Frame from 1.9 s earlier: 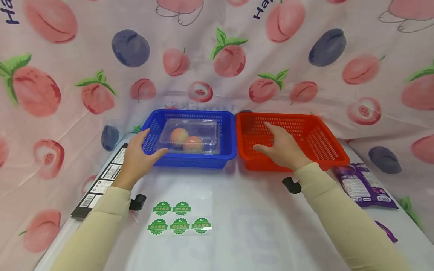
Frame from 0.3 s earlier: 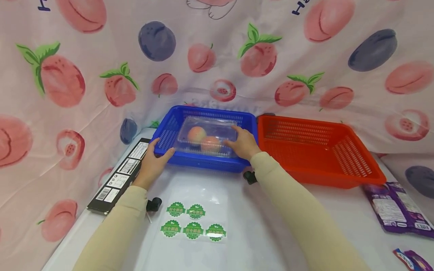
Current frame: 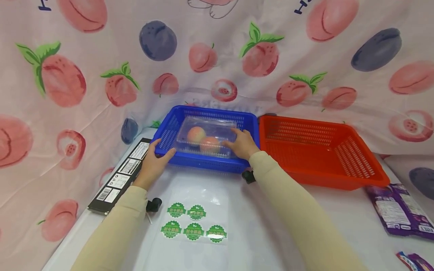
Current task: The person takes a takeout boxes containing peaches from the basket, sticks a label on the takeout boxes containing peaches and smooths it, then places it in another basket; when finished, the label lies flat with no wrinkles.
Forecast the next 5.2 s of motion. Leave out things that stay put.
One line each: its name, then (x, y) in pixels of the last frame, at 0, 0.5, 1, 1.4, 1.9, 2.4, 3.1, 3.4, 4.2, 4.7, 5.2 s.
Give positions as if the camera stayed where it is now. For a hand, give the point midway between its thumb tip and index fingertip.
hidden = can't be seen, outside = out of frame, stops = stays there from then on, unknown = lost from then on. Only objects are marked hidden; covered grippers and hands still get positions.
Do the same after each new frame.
clear takeout box of peaches: (206, 136) (203, 136) (211, 133) (225, 124) (252, 130) (289, 157) (325, 217) (315, 224) (322, 211) stops
right hand: (228, 135) (223, 135) (228, 129) (248, 121) (286, 131) (332, 165) (368, 223) (357, 229) (360, 213) (369, 209) (344, 185)

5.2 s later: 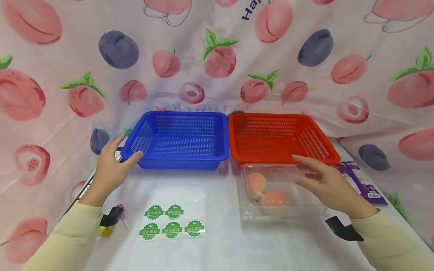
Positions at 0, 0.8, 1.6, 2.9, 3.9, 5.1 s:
round green label: (174, 212) (174, 212) (174, 212) (174, 212) (179, 203) (259, 179)
left hand: (134, 143) (149, 190) (155, 203) (161, 204) (166, 197) (169, 200)
right hand: (294, 167) (213, 189) (181, 211) (184, 212) (183, 203) (261, 179)

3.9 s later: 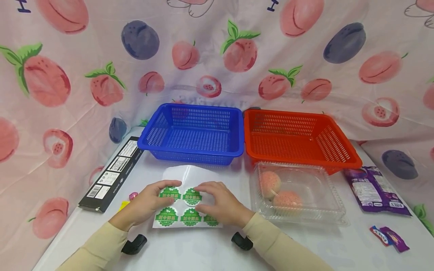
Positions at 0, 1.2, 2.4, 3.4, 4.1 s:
round green label: (192, 197) (275, 179) (296, 182) stops
right hand: (196, 198) (278, 179) (297, 181) (291, 185) (314, 182)

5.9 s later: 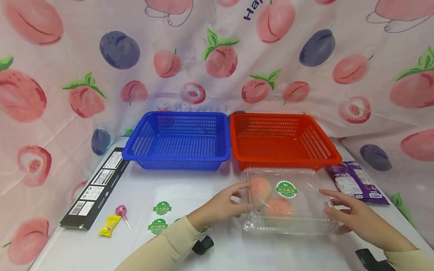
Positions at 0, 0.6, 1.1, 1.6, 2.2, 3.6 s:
clear takeout box of peaches: (288, 201) (297, 179) (293, 144) (292, 125) (284, 130) (273, 137)
round green label: (286, 190) (295, 166) (293, 134) (293, 115) (284, 121) (273, 130)
left hand: (253, 194) (259, 173) (256, 141) (246, 150) (242, 155) (242, 152)
right hand: (322, 198) (334, 178) (331, 145) (326, 124) (313, 127) (299, 137)

